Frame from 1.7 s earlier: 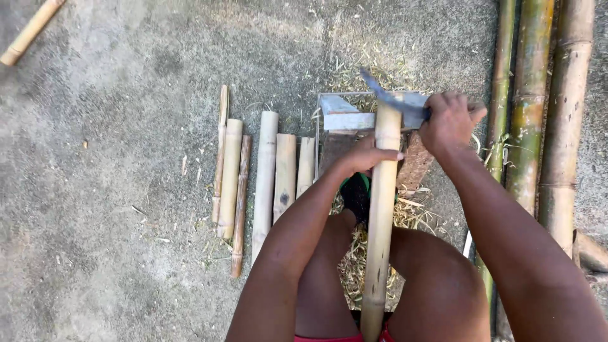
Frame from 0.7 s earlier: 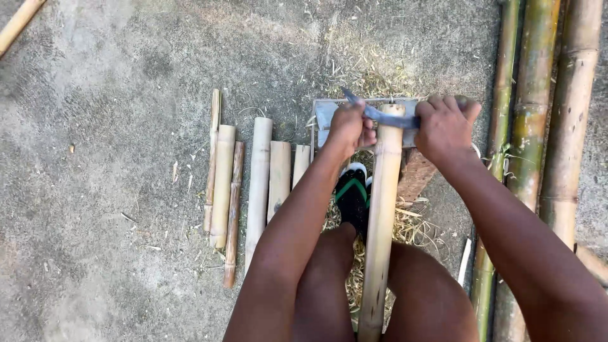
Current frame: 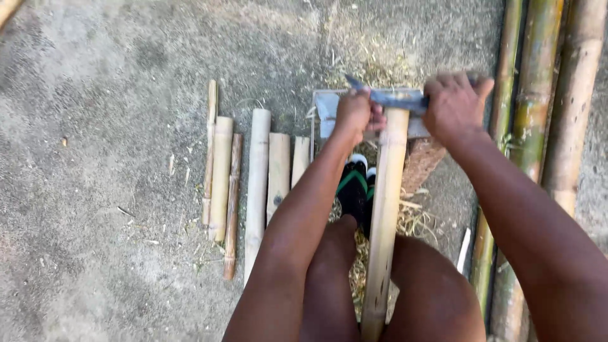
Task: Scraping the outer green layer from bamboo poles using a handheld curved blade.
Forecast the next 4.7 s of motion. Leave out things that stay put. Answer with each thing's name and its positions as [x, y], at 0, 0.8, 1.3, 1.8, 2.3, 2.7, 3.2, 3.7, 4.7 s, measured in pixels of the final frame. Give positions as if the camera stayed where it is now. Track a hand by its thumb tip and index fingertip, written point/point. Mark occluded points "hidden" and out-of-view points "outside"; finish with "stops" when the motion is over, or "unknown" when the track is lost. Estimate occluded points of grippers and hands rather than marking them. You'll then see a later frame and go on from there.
curved metal blade: [401, 103] [424, 89] [406, 116] [407, 98] [402, 84] [409, 99] [406, 84] [407, 98] [405, 81]
left hand: [366, 87]/[375, 98] [401, 116]/[375, 122] [406, 160]/[402, 154] [367, 77]/[376, 93] [361, 66]/[373, 79] [368, 81]/[379, 99] [367, 69]/[374, 84] [375, 73]/[382, 86] [374, 58]/[378, 69]
right hand: [433, 101]/[431, 91] [449, 103]/[445, 95] [434, 119]/[433, 109] [443, 105]/[437, 98] [442, 94]/[434, 90] [449, 88]/[443, 84] [447, 77]/[441, 79] [444, 94]/[441, 93] [436, 94]/[429, 87]

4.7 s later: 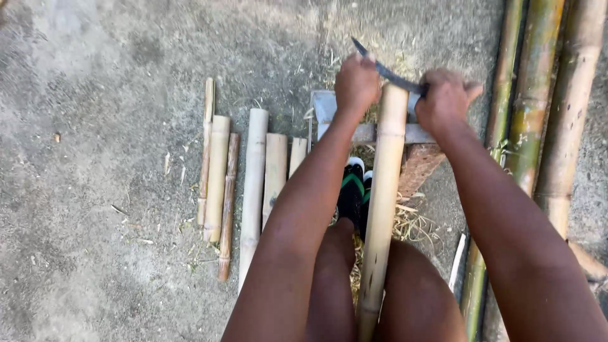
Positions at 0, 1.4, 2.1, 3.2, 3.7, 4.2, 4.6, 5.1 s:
curved metal blade: [401, 82] [408, 105] [408, 102] [409, 95] [401, 84] [402, 109] [400, 94] [398, 100]
left hand: [370, 58]/[374, 69] [371, 84]/[376, 96] [367, 76]/[373, 87] [372, 75]/[374, 90] [374, 83]/[380, 94] [368, 83]/[373, 87] [365, 81]/[367, 86] [363, 73]/[364, 82]
right hand: [431, 95]/[424, 88] [446, 104]/[440, 100] [444, 98]/[438, 93] [447, 82]/[445, 81] [436, 69]/[438, 70] [434, 109]/[432, 107] [428, 107]/[425, 107] [427, 99]/[427, 98]

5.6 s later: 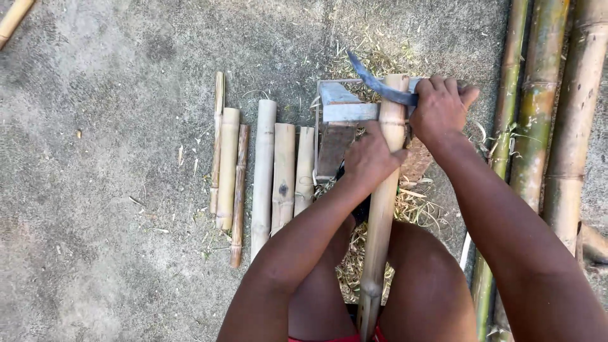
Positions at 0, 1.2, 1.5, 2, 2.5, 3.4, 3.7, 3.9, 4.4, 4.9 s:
curved metal blade: [394, 95] [395, 88] [394, 91] [393, 74] [396, 82] [391, 74] [391, 78] [391, 69] [398, 55] [395, 68]
pale scraped bamboo pole: [381, 209] [373, 189] stops
left hand: [412, 158]/[376, 138] [358, 65]/[363, 73] [361, 69]/[367, 72] [364, 58]/[369, 69] [368, 64]/[368, 77] [363, 51]/[366, 62] [364, 54]/[363, 59] [364, 38]/[364, 47] [379, 39]/[369, 37] [375, 30]/[371, 35]
right hand: [422, 103]/[422, 94] [433, 85]/[427, 84] [425, 92]/[425, 89] [421, 96]/[421, 95] [425, 97]/[420, 95] [416, 97]/[412, 85] [414, 95]/[411, 85] [414, 87]/[412, 73] [424, 81]/[418, 77] [416, 87]/[413, 79]

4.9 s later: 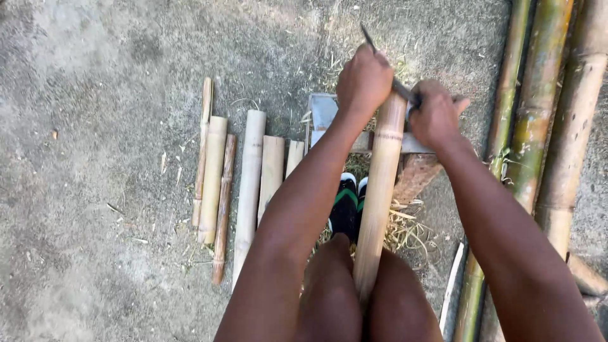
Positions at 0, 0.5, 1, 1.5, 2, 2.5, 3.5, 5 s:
curved metal blade: [399, 88] [399, 86] [404, 90] [405, 81] [535, 230] [411, 278] [401, 284] [513, 222]
pale scraped bamboo pole: [376, 211] [376, 211] [376, 211] [376, 230] [402, 247] outside outside [284, 234]
left hand: [381, 50]/[376, 54] [381, 53]/[374, 53] [373, 68]/[378, 83] [386, 74]/[366, 75] [423, 184]/[399, 142] outside/[362, 314] outside [292, 245]/[279, 225]
right hand: [418, 108]/[416, 101] [424, 106]/[415, 99] [443, 94]/[436, 93] [444, 91]/[437, 80] [513, 226]/[528, 222] [434, 298]/[458, 282] [418, 312]/[447, 288] [503, 265]/[531, 252]

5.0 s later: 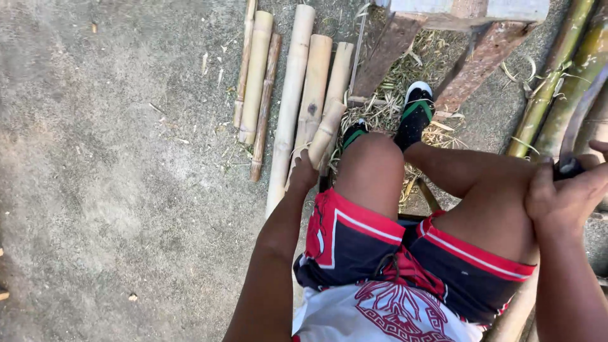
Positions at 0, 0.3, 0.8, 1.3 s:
curved metal blade: [573, 128] [552, 132] [579, 145] hidden
pale scraped bamboo pole: [309, 161] [311, 142] [308, 147] [308, 147]
thin pale bamboo stick: [244, 59] [244, 59] [244, 59] [266, 67]
left hand: [317, 172]/[305, 151] [313, 158]/[300, 139] [288, 140]/[271, 133] [257, 151]/[238, 155]
right hand: [552, 175]/[589, 157] [538, 173]/[572, 159] [558, 200]/[571, 203] unknown

